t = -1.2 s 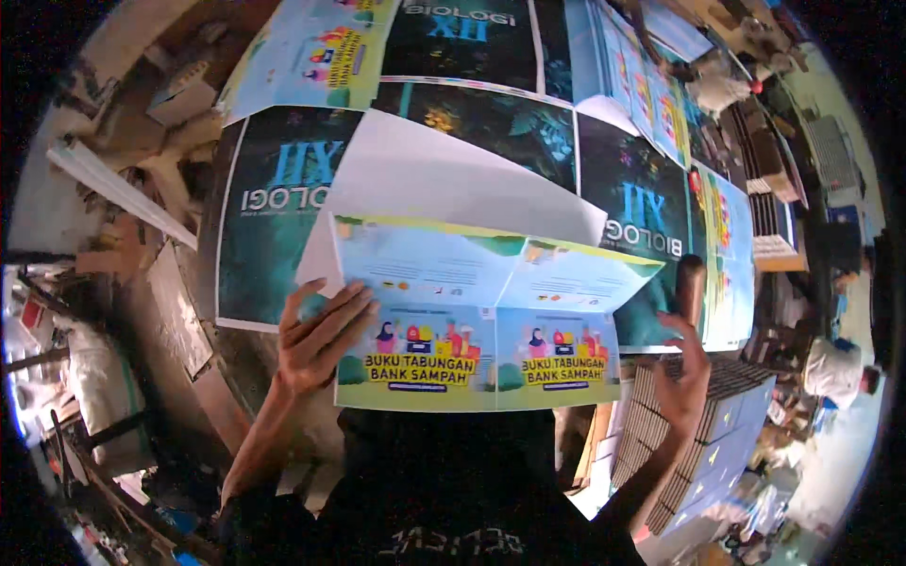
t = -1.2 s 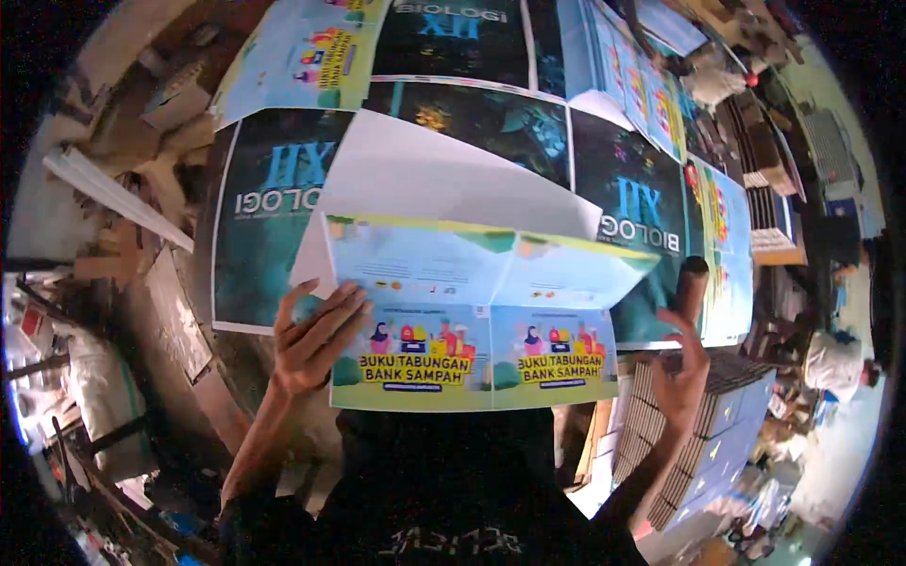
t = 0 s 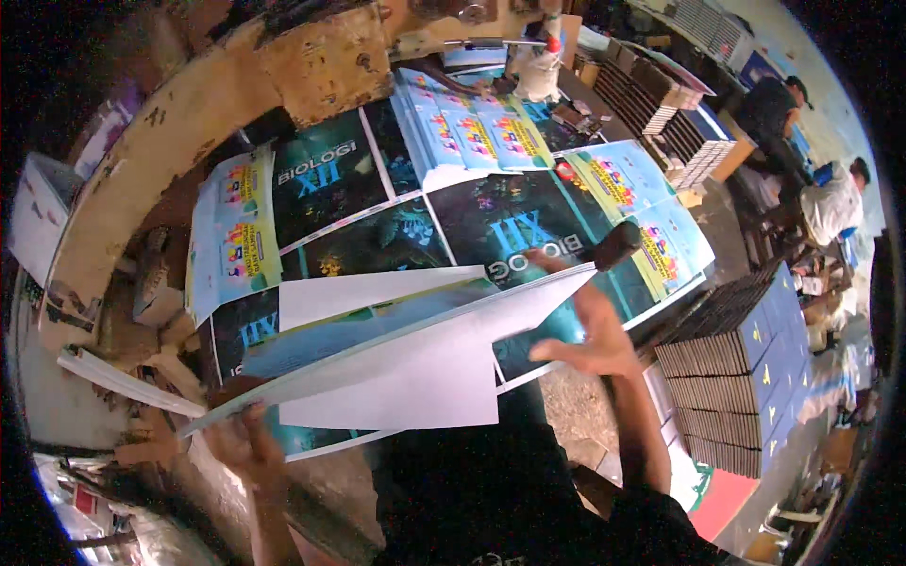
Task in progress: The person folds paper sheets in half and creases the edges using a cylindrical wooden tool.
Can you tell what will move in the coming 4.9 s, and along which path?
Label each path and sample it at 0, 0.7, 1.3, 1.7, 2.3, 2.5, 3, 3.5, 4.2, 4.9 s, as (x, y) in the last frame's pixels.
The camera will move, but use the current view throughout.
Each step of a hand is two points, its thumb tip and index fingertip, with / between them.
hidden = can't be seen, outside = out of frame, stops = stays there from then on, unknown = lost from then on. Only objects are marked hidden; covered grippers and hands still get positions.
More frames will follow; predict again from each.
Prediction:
printed booklet cover sheets with white backs: (396, 340) (387, 355) (379, 348) (382, 329) (393, 343) (398, 321) (435, 380) (417, 327) (419, 341) (426, 370)
left hand: (242, 409)/(240, 394) (294, 369)/(272, 336) (309, 346)/(266, 338) (295, 362)/(271, 337) (311, 393)/(298, 360) (327, 362)/(321, 338) (349, 405)/(367, 382) (296, 392)/(288, 378) (295, 398)/(293, 393) (379, 471)/(341, 411)
right hand: (539, 346)/(549, 257) (478, 338)/(489, 275) (461, 357)/(488, 316) (470, 355)/(476, 323) (472, 349)/(476, 274) (464, 312)/(472, 259) (510, 317)/(478, 316) (505, 307)/(515, 283) (511, 336)/(514, 314) (524, 357)/(520, 331)

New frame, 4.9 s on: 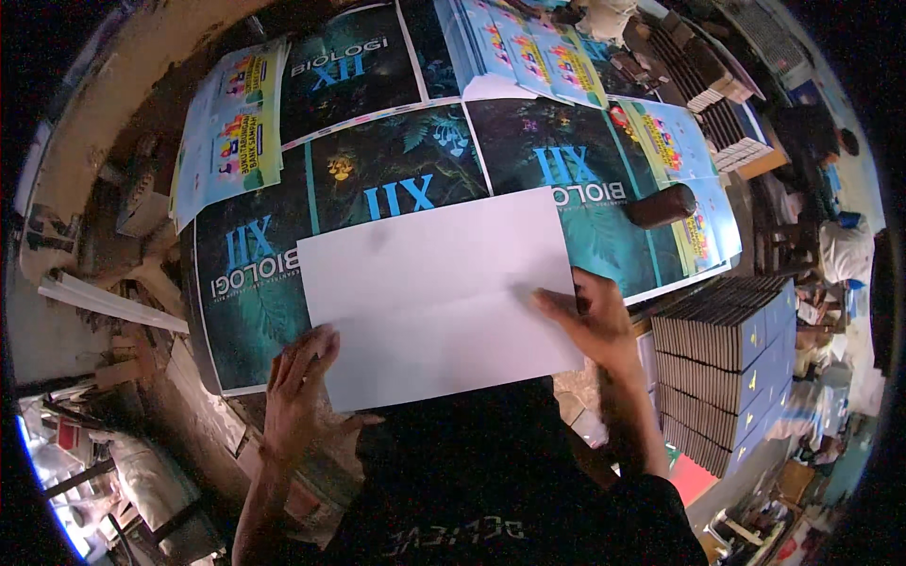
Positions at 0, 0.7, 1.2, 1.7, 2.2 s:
printed booklet cover sheets with white backs: (439, 300) (438, 305) (438, 305) (432, 289) (428, 258)
left hand: (370, 409)/(334, 337) (331, 383)/(333, 344) (334, 359)/(313, 327) (334, 340)/(309, 309) (346, 303)/(295, 260)
right hand: (548, 303)/(547, 274) (576, 336)/(544, 301) (555, 331)/(550, 295) (549, 299)/(553, 275) (518, 260)/(547, 211)

